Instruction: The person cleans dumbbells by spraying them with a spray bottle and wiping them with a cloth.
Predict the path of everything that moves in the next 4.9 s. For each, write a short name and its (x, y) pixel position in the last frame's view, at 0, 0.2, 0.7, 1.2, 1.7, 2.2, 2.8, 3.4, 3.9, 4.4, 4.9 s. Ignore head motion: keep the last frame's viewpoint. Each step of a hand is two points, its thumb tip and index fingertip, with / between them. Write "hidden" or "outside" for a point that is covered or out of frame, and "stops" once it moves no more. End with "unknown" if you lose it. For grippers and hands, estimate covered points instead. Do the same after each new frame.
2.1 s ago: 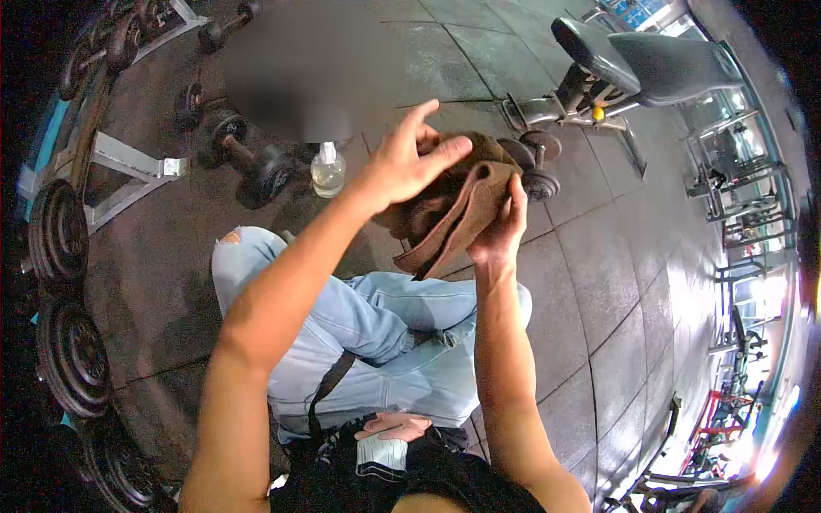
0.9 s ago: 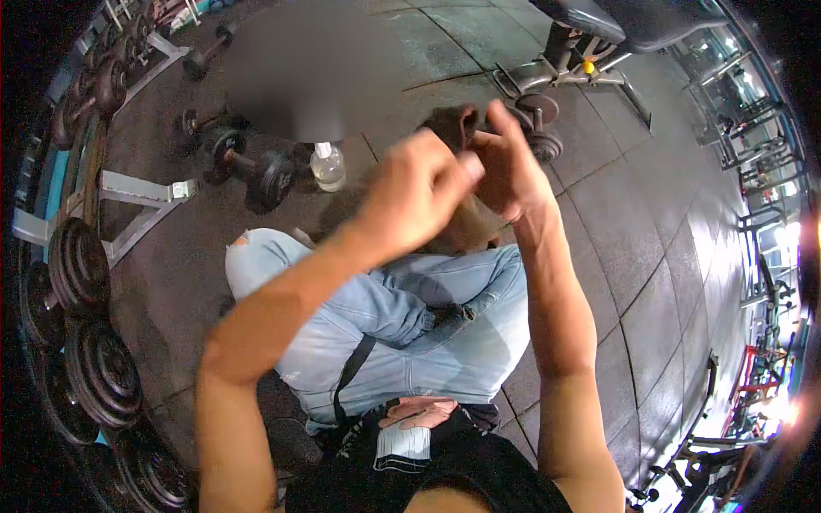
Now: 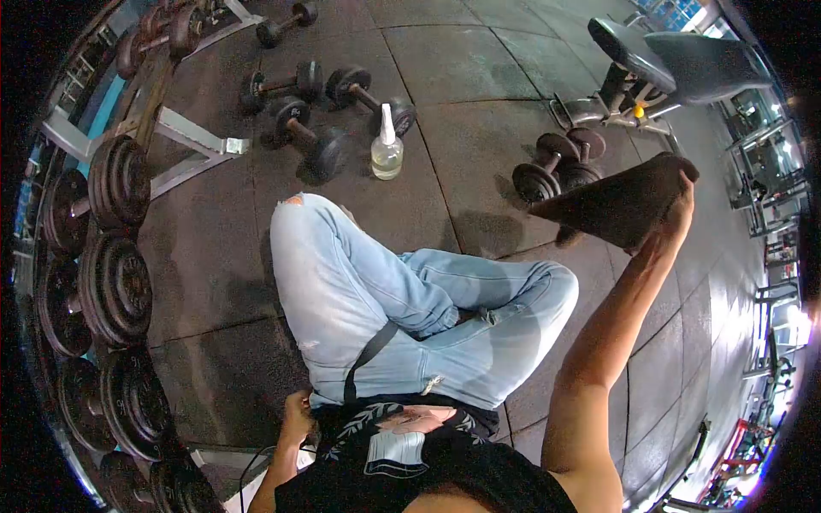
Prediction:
brown cloth: (622, 205) (635, 204) (524, 98) (492, 60) (554, 155) (526, 179) (526, 179) (524, 178) (525, 175) (524, 173) (533, 174)
gray cloth: hidden hidden hidden hidden (270, 418) (498, 499) (578, 474) (596, 436) (336, 375) (333, 360) (333, 360)
left hand: (315, 412)/(319, 400) (315, 398)/(316, 393) (316, 403)/(319, 400) (305, 404)/(313, 401) (240, 402)/(246, 400) (261, 378)/(275, 369) (349, 450)/(370, 416) (457, 488)/(491, 427) (347, 384)/(345, 367) (385, 226)/(375, 214) (404, 123)/(389, 98)
right hand: (683, 168)/(670, 156) (705, 165)/(691, 153) (564, 16)/(562, 12) (549, 0)/outside (582, 109)/(586, 104) (524, 181)/(540, 166) (524, 177)/(539, 163) (523, 177)/(539, 163) (533, 174)/(540, 162) (548, 169)/(553, 161) (571, 178)/(584, 171)

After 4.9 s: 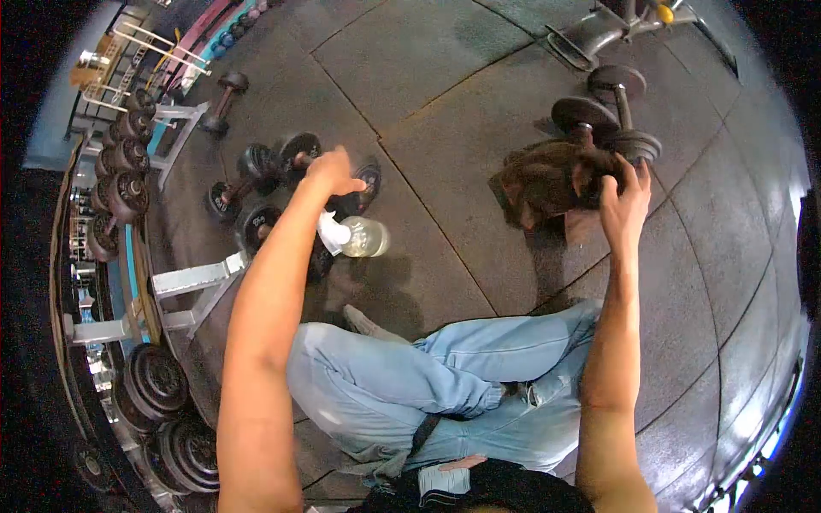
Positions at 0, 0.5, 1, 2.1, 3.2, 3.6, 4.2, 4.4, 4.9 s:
brown cloth: (554, 183) (522, 199) (522, 199) (522, 199) (558, 188) (560, 182) (599, 181) (593, 207) (589, 204)
clear spray bottle: (358, 236) (358, 236) (339, 260) (340, 263) (356, 260) (353, 259) (363, 263) (364, 269) (383, 278)
black 8 kg dumbbell: (328, 173) (328, 173) (319, 170) (422, 176) (436, 164) stops
left hand: (364, 182)/(335, 155) (317, 212)/(291, 198) (310, 258)/(298, 240) (329, 254)/(312, 238) (351, 235)/(348, 218) (343, 234)/(342, 215) (356, 236)/(356, 219) (359, 244)/(357, 227) (388, 221)/(383, 207)
right hand: (611, 173)/(628, 153) (377, 178)/(352, 142) (367, 201)/(335, 178) (388, 150)/(442, 111) (596, 158)/(604, 156) (602, 166)/(598, 181) (661, 160)/(644, 151) (669, 149)/(642, 137) (640, 199)/(626, 184)

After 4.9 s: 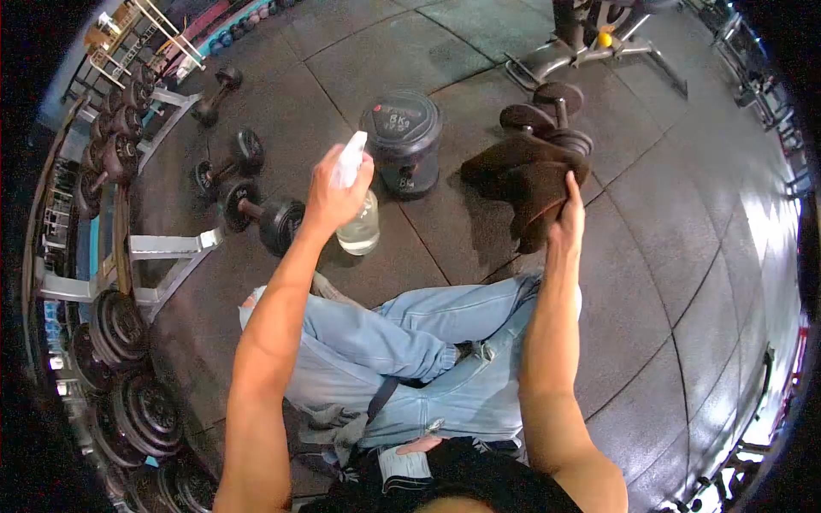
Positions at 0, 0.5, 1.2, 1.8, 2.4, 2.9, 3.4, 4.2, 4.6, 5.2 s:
brown cloth: (526, 180) (533, 177) (546, 152) (351, 131) (400, 136) (343, 175) (348, 157) (394, 166) (392, 187) (344, 194)
clear spray bottle: (357, 215) (372, 212) (333, 193) (320, 196) stops
black 8 kg dumbbell: (403, 145) (403, 145) (403, 145) (392, 174) (419, 162) (395, 204) (409, 196) (406, 185) (407, 182) hidden
left hand: (367, 166)/(364, 158) (392, 154)/(383, 142) (324, 154)/(316, 154) (412, 194)/(376, 165) (429, 159)/(413, 132) (424, 185)/(414, 157) (428, 193)/(403, 162) (416, 188)/(403, 158) (423, 189)/(399, 157) unknown
right hand: (568, 172)/(558, 164) (568, 166)/(559, 159) (576, 143)/(570, 130) (360, 142)/(366, 100) (429, 113)/(444, 124) (351, 215)/(336, 174) (367, 147)/(387, 132) (425, 150)/(445, 143) (423, 151)/(440, 147) (355, 217)/(348, 194)

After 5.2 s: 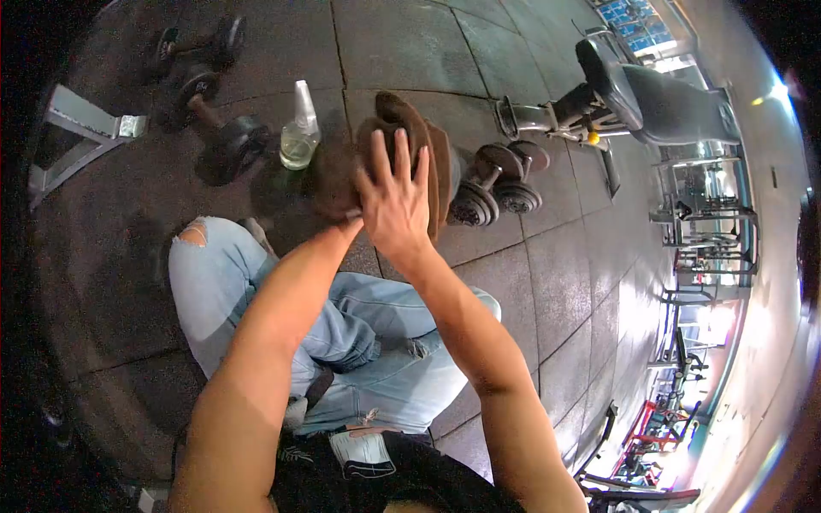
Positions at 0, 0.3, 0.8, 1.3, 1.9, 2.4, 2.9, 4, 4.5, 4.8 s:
brown cloth: (391, 164) (401, 166) (442, 126) (397, 175) (430, 116) (405, 181) (505, 153) (559, 224) (534, 220) (578, 198)
right hand: (365, 187)/(368, 159) (397, 208)/(410, 178) (436, 134)/(437, 122) (369, 188)/(370, 168) (435, 122)/(432, 128) (391, 226)/(391, 181) (546, 156)/(520, 146) (599, 243)/(609, 214) (592, 205)/(596, 189) (663, 179)/(662, 170)

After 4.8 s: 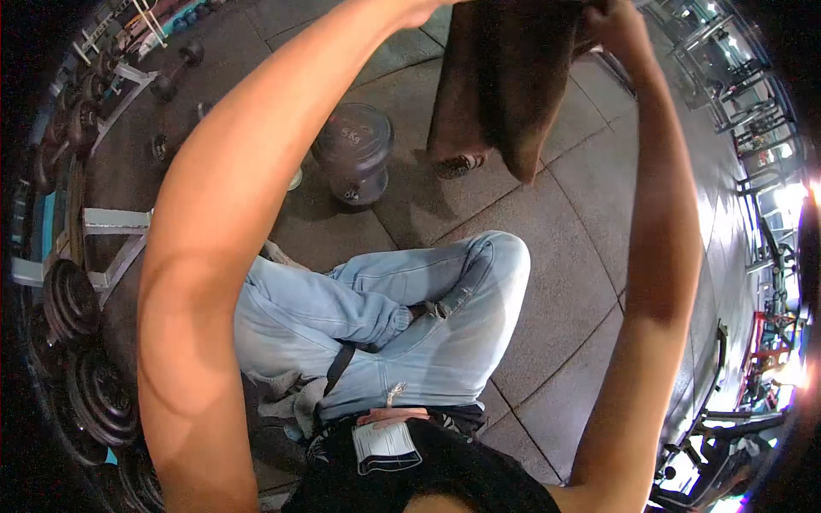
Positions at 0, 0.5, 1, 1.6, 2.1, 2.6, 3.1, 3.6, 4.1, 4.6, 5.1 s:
brown cloth: (503, 80) (477, 136) (454, 144) (493, 140) (377, 130) (383, 149) (378, 141) (377, 144) (376, 145) (381, 154) (402, 148)
clear spray bottle: (296, 180) (296, 180) (296, 180) (296, 180) (281, 164) (310, 227) (324, 238) (319, 228) (306, 227) (257, 145) (257, 145)
left hand: outside (438, 146)/(436, 153) (382, 74)/(373, 58) (358, 175)/(334, 123) (292, 151)/(265, 146) (321, 184)/(316, 178) (345, 195)/(334, 195) (343, 187)/(340, 177) (329, 192)/(323, 187) (301, 172)/(274, 166) (361, 83)/(357, 69)
right hand: (589, 8)/(584, 2) (538, 182)/(527, 161) (458, 143)/(458, 115) (525, 124)/(521, 120) (347, 173)/(340, 130) (317, 130)/(327, 92) (312, 120)/(325, 88) (312, 121)/(326, 86) (313, 124)/(326, 88) (320, 131)/(332, 89) (407, 100)/(410, 91)

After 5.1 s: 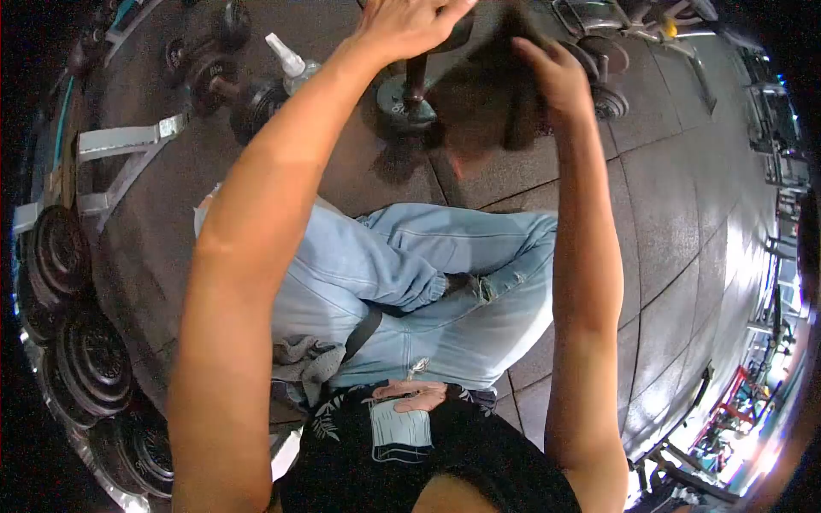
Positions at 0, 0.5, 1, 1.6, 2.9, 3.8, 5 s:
brown cloth: (494, 96) (397, 99) (422, 104) (451, 109) (429, 110) (443, 99) (412, 97)
black 8 kg dumbbell: (414, 77) (429, 53) (422, 61) (414, 71) hidden (402, 70) (449, 42)
left hand: (463, 0)/outside (462, 2)/outside (469, 9)/outside (472, 8)/outside (471, 5)/outside outside (459, 7)/outside
right hand: (519, 41)/(520, 30) (411, 69)/(436, 42) (392, 78)/(389, 59) (464, 125)/(469, 106) (376, 137)/(381, 107) (443, 110)/(447, 88) (446, 51)/(429, 51)

